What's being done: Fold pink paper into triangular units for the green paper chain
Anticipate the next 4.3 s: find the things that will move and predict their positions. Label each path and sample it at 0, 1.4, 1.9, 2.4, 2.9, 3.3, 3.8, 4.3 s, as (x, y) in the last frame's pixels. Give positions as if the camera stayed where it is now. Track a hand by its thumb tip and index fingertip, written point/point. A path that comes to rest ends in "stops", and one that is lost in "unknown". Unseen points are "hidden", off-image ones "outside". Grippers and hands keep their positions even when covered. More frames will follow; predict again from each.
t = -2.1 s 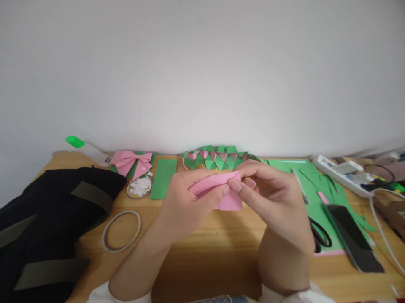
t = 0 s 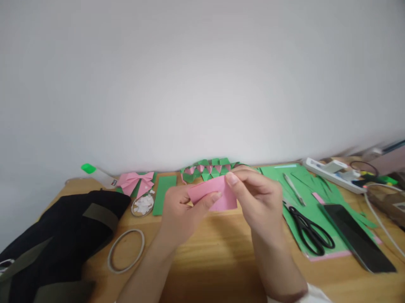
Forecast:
pink paper sheet: (214, 192) (216, 233) (215, 231) stops
left hand: (218, 192)/(208, 211) (209, 236)/(208, 225) (204, 239)/(207, 243) (206, 243)/(209, 243) (207, 242)/(215, 235) (201, 242)/(211, 240) (207, 263)/(211, 241) (211, 271)/(212, 242)
right hand: (226, 174)/(225, 189) (224, 241)/(221, 244) (224, 243)/(221, 242) (222, 234)/(222, 238) (222, 233)/(222, 238) stops

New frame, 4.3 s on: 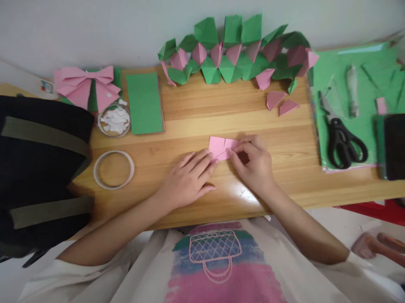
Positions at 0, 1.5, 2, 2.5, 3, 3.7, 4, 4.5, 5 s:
pink paper sheet: (221, 148) (224, 148) (222, 149) (222, 149) (222, 149) (224, 150) (227, 145) (224, 177) (224, 171)
left hand: (215, 185)/(216, 161) (216, 184)/(215, 161) (206, 180)/(210, 165) (208, 185)/(211, 161) (208, 185)/(210, 162) (210, 170)/(213, 166) (212, 159)/(210, 140) (222, 166)/(225, 167) (214, 167)/(214, 169)
right hand: (230, 150)/(233, 156) (216, 187)/(219, 160) (217, 185)/(220, 160) (216, 184)/(220, 160) (233, 176)/(237, 155) (221, 149)/(224, 136) (228, 149)/(231, 147) (244, 183)/(239, 168) (235, 178)/(229, 178)

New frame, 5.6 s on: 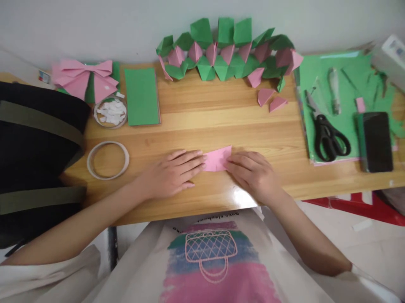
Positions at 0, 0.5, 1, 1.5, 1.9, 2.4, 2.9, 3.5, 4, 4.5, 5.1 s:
left hand: (196, 182)/(205, 167) (203, 171)/(208, 167) (204, 169)/(208, 167) (203, 167)/(209, 166) (201, 172)/(214, 166) (201, 178)/(208, 168) (203, 177)/(209, 167) (202, 178)/(208, 168) (198, 184)/(206, 172) (197, 183)/(204, 171) (197, 182)/(203, 173)
right hand: (229, 168)/(223, 168) (226, 163)/(222, 162) (224, 159)/(221, 161) (223, 155)/(225, 159) (223, 155)/(225, 159) (224, 154)/(226, 159) (225, 175)/(223, 160) (219, 187)/(220, 160) (218, 186)/(221, 160) (217, 186)/(223, 160) (225, 155)/(225, 159)

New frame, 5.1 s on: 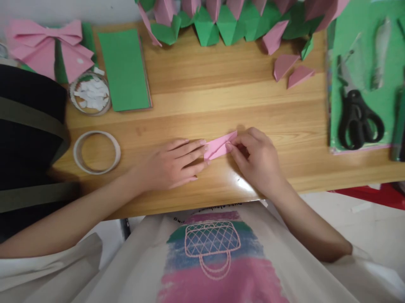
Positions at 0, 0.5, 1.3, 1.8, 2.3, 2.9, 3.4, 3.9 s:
left hand: (198, 175)/(204, 165) (195, 174)/(202, 165) (195, 176)/(204, 163) (193, 181)/(206, 165) (194, 182)/(203, 162) (194, 182)/(206, 156) (197, 186)/(205, 161) (199, 185)/(205, 161)

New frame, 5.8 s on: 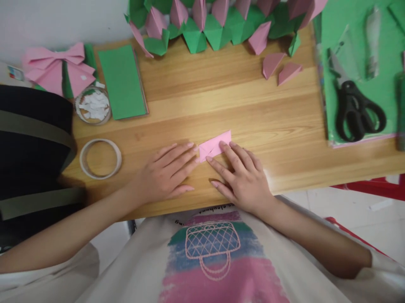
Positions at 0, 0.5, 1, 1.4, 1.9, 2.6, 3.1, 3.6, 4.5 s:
left hand: (196, 187)/(200, 161) (198, 185)/(204, 162) (203, 187)/(206, 160) (203, 186)/(206, 161) (214, 185)/(212, 156) (214, 182)/(212, 157) (212, 182)/(213, 156) (212, 183)/(212, 156) (215, 157)/(210, 149)
right hand: (212, 181)/(208, 159) (216, 182)/(212, 158) (216, 181)/(213, 157) (217, 181)/(218, 153) (217, 180)/(216, 155) (221, 173)/(229, 147) (214, 177)/(215, 148) (223, 171)/(228, 140) (228, 156)/(223, 150)

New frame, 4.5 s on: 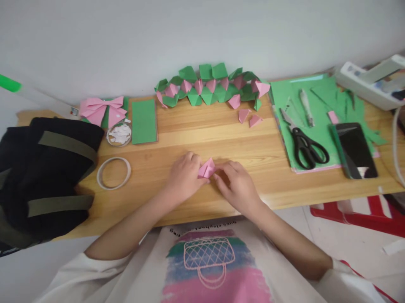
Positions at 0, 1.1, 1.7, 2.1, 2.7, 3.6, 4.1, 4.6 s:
pink paper sheet: (206, 169) (206, 161) (209, 163) (202, 161) (212, 160) (207, 162) (218, 175) (199, 173)
left hand: (205, 177)/(201, 169) (210, 169)/(211, 163) (193, 163)/(203, 160) (190, 150)/(197, 159) (203, 158)/(211, 161) (190, 153)/(187, 154) (196, 170)/(194, 174) (183, 135)/(174, 142)
right hand: (214, 175)/(211, 171) (207, 157)/(210, 160) (213, 160)/(217, 166) (212, 167)/(212, 159) (214, 162)/(215, 154) (213, 161)/(220, 161) (216, 171)/(230, 170) (207, 191)/(212, 200)

